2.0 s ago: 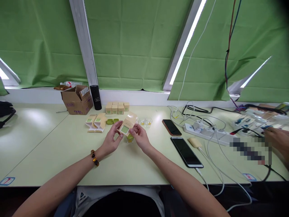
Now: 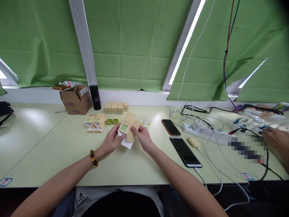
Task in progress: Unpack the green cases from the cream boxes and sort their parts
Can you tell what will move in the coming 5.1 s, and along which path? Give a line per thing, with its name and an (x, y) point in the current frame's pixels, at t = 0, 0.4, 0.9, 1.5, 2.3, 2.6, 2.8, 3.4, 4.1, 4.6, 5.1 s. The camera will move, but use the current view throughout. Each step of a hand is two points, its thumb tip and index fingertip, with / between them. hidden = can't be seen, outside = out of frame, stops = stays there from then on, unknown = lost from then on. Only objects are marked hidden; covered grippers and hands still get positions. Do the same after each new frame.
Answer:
cream box with green label: (128, 128) (130, 126) (124, 132) (119, 123) (94, 142) (94, 142) stops
green case: (129, 138) (129, 138) (129, 138) (129, 138) (129, 138) (129, 138) (129, 138) (130, 136) (131, 127) (120, 120) (128, 128)
clear plastic lid: hidden hidden hidden (129, 141) (129, 141) (129, 141) (129, 141) (129, 140) (127, 128) (119, 125) (126, 131)
left hand: (125, 136)/(124, 124) (123, 132)/(122, 126) (115, 132)/(113, 133) (112, 126)/(110, 127) (89, 140)/(84, 148) (89, 140)/(83, 148) (87, 137)/(81, 144) (124, 139)/(127, 131) (131, 135)/(127, 124) (117, 122)/(122, 124) (126, 133)/(125, 123)
right hand: (131, 126)/(129, 126) (133, 126)/(132, 125) (132, 132)/(132, 121) (135, 128)/(134, 122) (132, 130)/(131, 126) (132, 130)/(131, 127) (133, 130)/(131, 126) (130, 143)/(129, 131) (128, 131)/(132, 124) (133, 126)/(134, 123) (133, 127)/(132, 126)

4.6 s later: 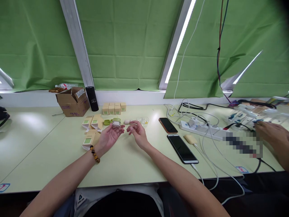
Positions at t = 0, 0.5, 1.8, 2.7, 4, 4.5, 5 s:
green case: (116, 121) (124, 128) (130, 133) (127, 136) stops
clear plastic lid: (116, 126) (123, 131) (119, 127) (118, 122) (139, 119) (146, 126) (147, 127)
pale pink insert: (116, 124) hidden (128, 137) (127, 140) stops
left hand: (114, 122)/(119, 125) (124, 133)/(122, 124) (119, 131)/(118, 122) (113, 121)/(119, 124) (122, 133)/(122, 124) (125, 137)/(125, 131) (125, 139)/(127, 133)
right hand: (130, 126)/(130, 123) (130, 127)/(129, 126) (129, 129)/(132, 131) (128, 132)/(126, 133) (142, 123)/(139, 124) (154, 126)/(150, 128) (154, 126)/(150, 125)

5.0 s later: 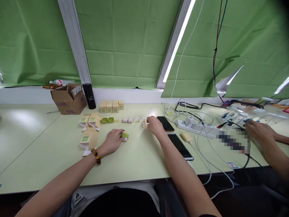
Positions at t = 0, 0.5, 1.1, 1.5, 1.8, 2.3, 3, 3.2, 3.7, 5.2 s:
green case: (125, 136) (124, 130) (123, 127) (125, 128) (124, 132) (120, 127) (121, 127) (121, 128) (120, 129) (120, 126)
pale pink insert: (125, 139) (125, 134) (124, 132) (126, 132) (126, 135) (124, 127) (125, 128) (124, 129) (124, 130) (136, 119)
left hand: (123, 137)/(125, 131) (124, 132)/(123, 128) (123, 131)/(121, 123) (122, 133)/(121, 121) (124, 136)/(127, 126) (124, 130)/(124, 123) (123, 130)/(123, 124) (124, 131)/(124, 125) (122, 130)/(124, 125) (120, 129)/(119, 122)
right hand: (152, 125)/(148, 123) (139, 122)/(136, 118) (121, 133)/(124, 125) (127, 130)/(123, 128) (127, 129)/(124, 134) (125, 131)/(126, 124) (126, 132)/(122, 126) (126, 132)/(121, 126) (124, 132)/(120, 127) (140, 115)/(135, 119)

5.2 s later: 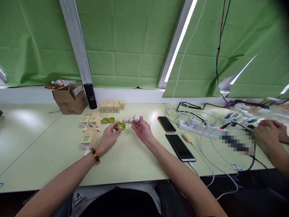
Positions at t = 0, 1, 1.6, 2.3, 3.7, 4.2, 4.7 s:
pale pink insert: (136, 119) (132, 124) (132, 125) hidden hidden hidden hidden
left hand: (121, 128)/(120, 122) (120, 127)/(118, 121) (119, 128)/(119, 120) (120, 130)/(120, 125) (121, 130)/(122, 126) (120, 130)/(121, 130) (121, 131)/(121, 132)
right hand: (141, 115)/(136, 119) (133, 126)/(132, 122) (132, 126)/(133, 117) (127, 137)/(124, 122) (125, 132)/(124, 124) (124, 133)/(123, 125) (123, 135)/(123, 126)

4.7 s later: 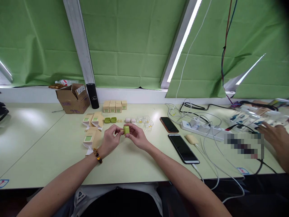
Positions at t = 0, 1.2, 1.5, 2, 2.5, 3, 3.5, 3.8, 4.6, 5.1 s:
green case: (126, 130) (126, 130) (126, 131) (126, 130) (120, 124) (113, 119) (112, 118) (115, 120) (114, 124) (114, 125)
small gold ring: hidden hidden hidden hidden (130, 126) (126, 125) (122, 123) (124, 124) (121, 125) (121, 125)
left hand: (123, 131)/(123, 132) (127, 133)/(126, 126) (127, 134)/(127, 127) (126, 133)/(126, 126) (120, 127)/(118, 119) (112, 118)/(112, 122) (113, 120)/(113, 120) (115, 123)/(117, 124) (113, 126)/(111, 130) (114, 124)/(112, 127)
right hand: (125, 135)/(125, 126) (130, 130)/(125, 129) (130, 130)/(125, 131) (130, 130)/(127, 132) (135, 129)/(131, 130) (129, 125)/(127, 126) (124, 124)/(122, 125) (127, 124)/(125, 126) (126, 139)/(125, 141) (125, 139)/(124, 141)

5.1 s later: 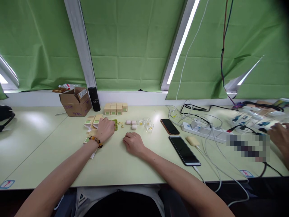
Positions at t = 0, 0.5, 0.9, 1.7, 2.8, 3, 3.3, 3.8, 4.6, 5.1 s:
cream box with green label: (125, 107) (125, 107) (125, 107) (125, 107) (127, 108) (126, 118) (123, 136) (123, 135) (125, 133) (124, 132)
left hand: (114, 126)/(113, 129) (122, 130)/(124, 132) (126, 144)/(124, 145) (125, 144)/(125, 145) (123, 137)/(124, 138) (117, 126)/(117, 125) (121, 129)/(123, 127) (120, 134)/(122, 127) (124, 140)/(120, 130) (124, 136)/(121, 129)
right hand: (126, 141)/(125, 143) (128, 138)/(126, 140) (136, 123)/(133, 122) (129, 112)/(127, 103) (130, 108)/(131, 103) (130, 116)/(133, 110) (128, 134)/(130, 126) (128, 138)/(127, 129) (134, 138)/(130, 129) (129, 135)/(129, 127)

